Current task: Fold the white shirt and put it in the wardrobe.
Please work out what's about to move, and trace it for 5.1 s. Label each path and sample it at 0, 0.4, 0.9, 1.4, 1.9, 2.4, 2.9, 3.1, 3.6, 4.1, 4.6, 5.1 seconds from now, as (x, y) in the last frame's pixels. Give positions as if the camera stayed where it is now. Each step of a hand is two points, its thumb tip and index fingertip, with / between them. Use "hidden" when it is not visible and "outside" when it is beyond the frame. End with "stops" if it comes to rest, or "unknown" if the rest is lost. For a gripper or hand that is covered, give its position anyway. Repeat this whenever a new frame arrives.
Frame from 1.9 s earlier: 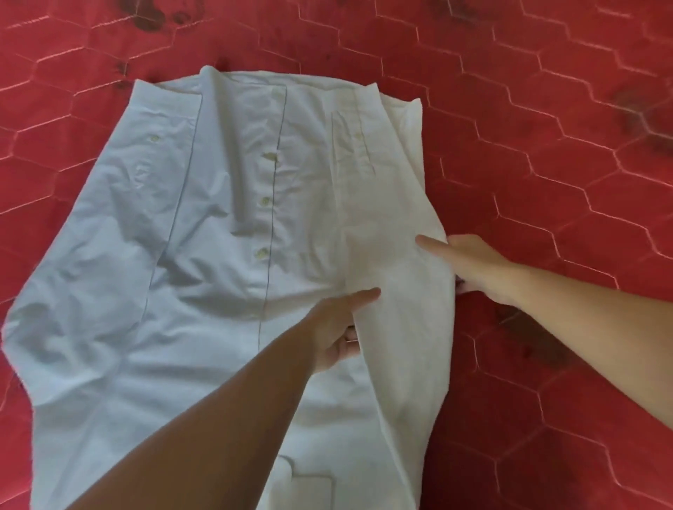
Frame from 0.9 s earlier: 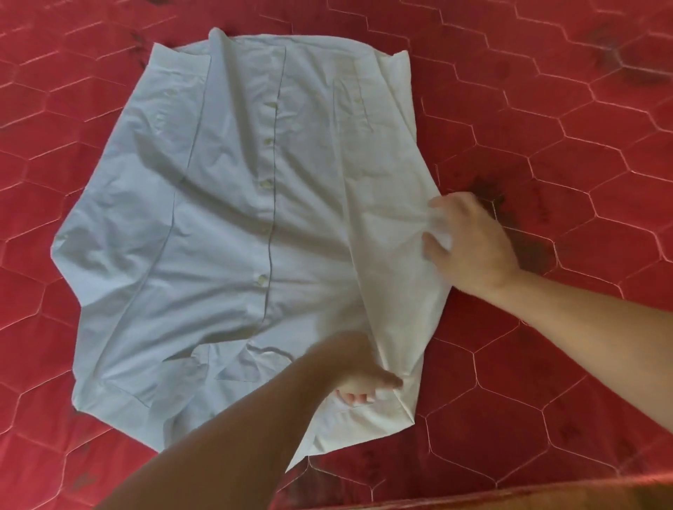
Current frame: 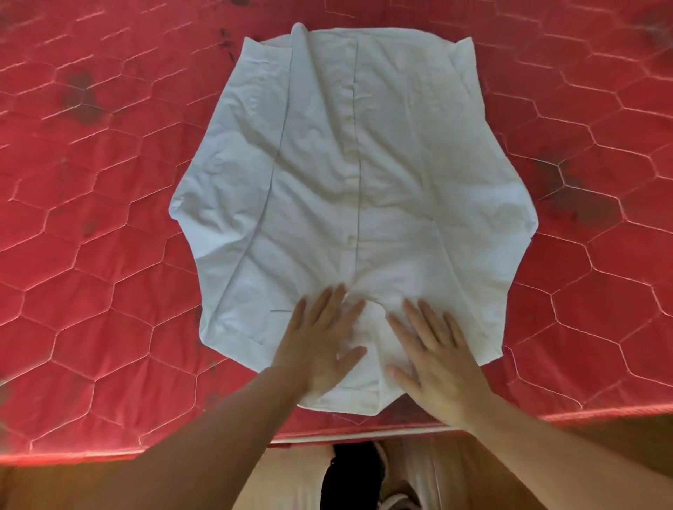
white button-up shirt: (352, 210) (352, 210) (352, 210) (354, 237) (353, 238) (328, 235) (280, 197) (256, 233) (269, 238) (285, 200) (277, 182) (262, 167)
left hand: (363, 344)/(362, 295) (313, 416)/(298, 333) (277, 395)/(304, 371) (216, 347)/(190, 348) (206, 322)/(212, 338) (316, 351)/(308, 313) (265, 279)/(270, 265) (206, 316)/(208, 307) (204, 329)/(214, 338) (272, 213)/(243, 190) (280, 205)/(295, 197) (220, 198)/(221, 193)
right hand: (390, 363)/(394, 316) (376, 415)/(377, 354) (401, 419)/(385, 393) (483, 396)/(497, 409) (485, 354)/(493, 363) (382, 306)/(387, 316) (225, 259)/(235, 265) (156, 300)/(164, 303) (248, 246)/(269, 279) (352, 159)/(350, 158) (365, 146)/(361, 158) (318, 54)/(314, 58)

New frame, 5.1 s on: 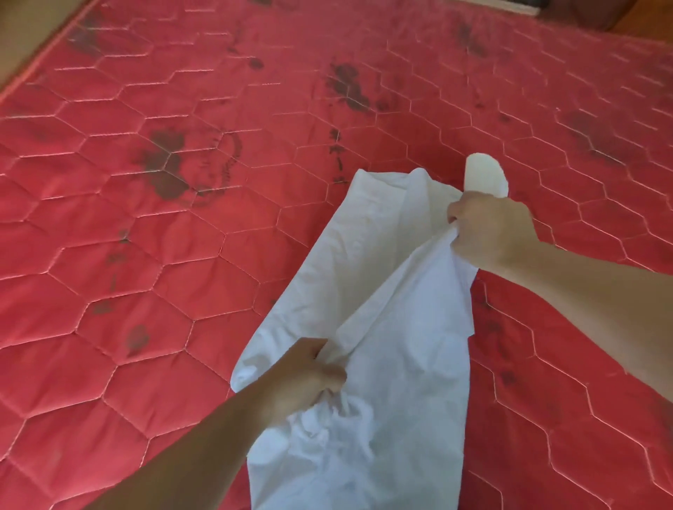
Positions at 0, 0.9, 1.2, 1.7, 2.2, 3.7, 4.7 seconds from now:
white button-up shirt: (379, 342) (355, 316) (367, 305) (373, 301) (361, 318) (361, 318) (360, 384)
left hand: (334, 388)/(338, 384) (281, 309)/(270, 306) (324, 295)/(319, 248) (435, 300)/(442, 259) (393, 201)/(392, 176) outside outside
right hand: (467, 230)/(459, 230) (365, 234)/(370, 209) (414, 209)/(426, 184) (464, 184)/(465, 193) (433, 190)/(440, 171) outside outside

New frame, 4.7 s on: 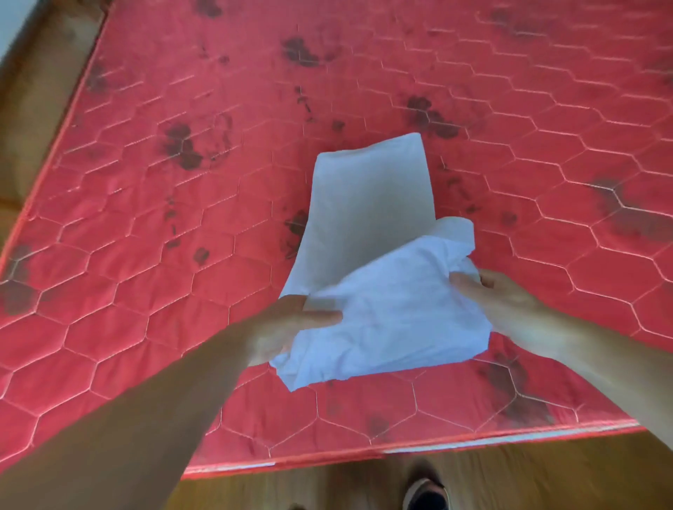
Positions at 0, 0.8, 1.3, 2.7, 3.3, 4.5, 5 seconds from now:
white button-up shirt: (379, 279) (376, 265) (373, 272) (372, 225) (366, 223) (331, 257) (328, 250)
left hand: (345, 316)/(349, 317) (334, 170)/(339, 170) (342, 166)/(339, 164) (334, 249)/(328, 222) (332, 290)/(319, 250) (273, 347)/(304, 310) (256, 281)/(249, 304)
right hand: (446, 276)/(437, 290) (408, 169)/(404, 158) (409, 150)/(416, 169) (402, 258)/(404, 231) (444, 292)/(421, 263) (426, 255)/(398, 229) (424, 215)/(425, 214)

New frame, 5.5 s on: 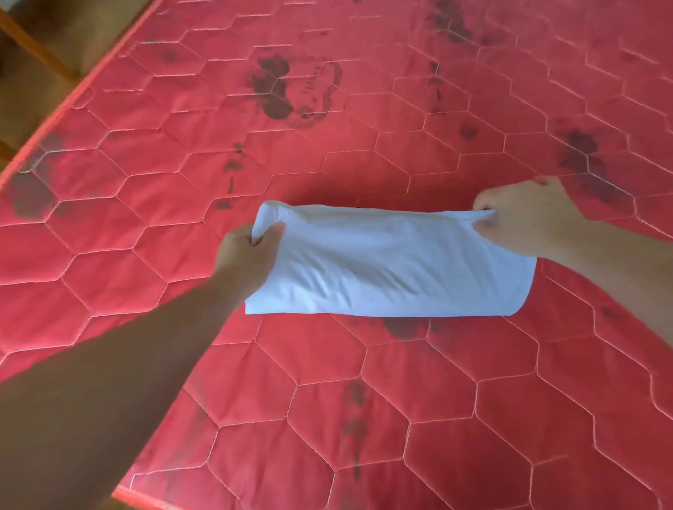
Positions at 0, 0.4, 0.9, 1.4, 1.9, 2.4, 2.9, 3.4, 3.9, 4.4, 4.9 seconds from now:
white button-up shirt: (389, 263) (377, 262) (377, 262) (377, 262) (377, 262) (410, 272) (332, 278) (328, 284) (336, 284) (403, 193) hidden
left hand: (276, 225)/(265, 249) (303, 239)/(303, 202) (330, 253)/(315, 216) (411, 330)/(397, 265) (418, 291)/(420, 249) (433, 268)/(424, 250) (303, 280)/(311, 269) (332, 278)/(324, 243) (330, 284)/(303, 249) (367, 163)/(391, 78) unknown
right hand: (481, 223)/(479, 222) (381, 266)/(384, 236) (419, 262)/(426, 233) (422, 319)/(425, 266) (452, 309)/(451, 316) (456, 279)/(467, 252) (337, 331)/(325, 264) (363, 288)/(365, 252) (360, 274)/(369, 271) (439, 125)/(426, 89) unknown

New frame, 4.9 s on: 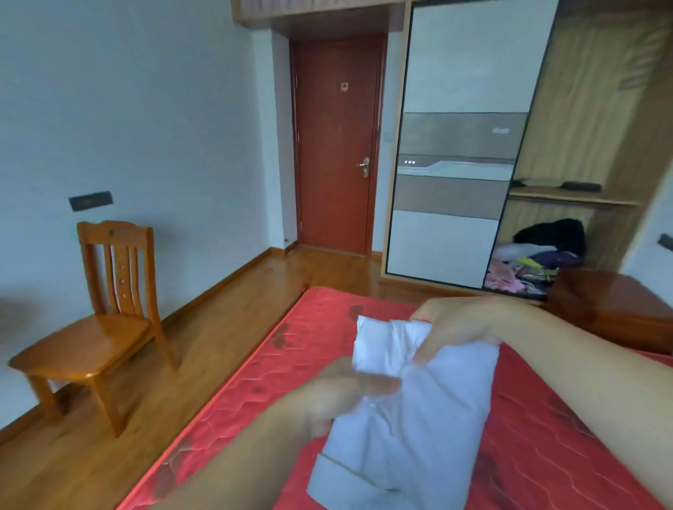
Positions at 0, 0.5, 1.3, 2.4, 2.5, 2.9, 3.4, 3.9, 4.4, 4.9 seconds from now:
white button-up shirt: (415, 415) (288, 414) outside outside (23, 222) (144, 188) (229, 171) (282, 163) (323, 158) (361, 163)
left hand: (396, 392)/(402, 379) (278, 363)/(287, 359) outside outside/(6, 215) (18, 194)/(43, 207) (139, 166)/(153, 175) (226, 157)/(234, 163) (281, 151)/(287, 158) (322, 148)/(326, 153) (365, 154)/(369, 158)

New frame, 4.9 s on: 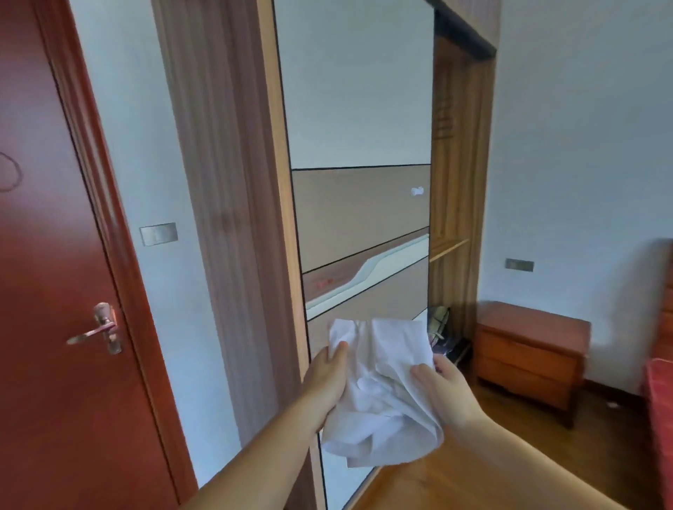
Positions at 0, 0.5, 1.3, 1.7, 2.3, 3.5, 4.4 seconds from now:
white button-up shirt: (381, 391) (476, 313) (500, 255) (488, 237) (450, 242) (413, 249) (406, 246)
left hand: (340, 340)/(343, 345) (451, 281)/(453, 288) (481, 239)/(482, 247) (483, 224)/(477, 229) (445, 236)/(437, 239) (422, 249)/(405, 245) (412, 248)/(397, 246)
right hand: (415, 372)/(417, 378) (499, 302)/(497, 304) (514, 247)/(515, 251) (499, 232)/(498, 236) (454, 236)/(453, 238) (415, 246)/(410, 243) (411, 242)/(406, 241)

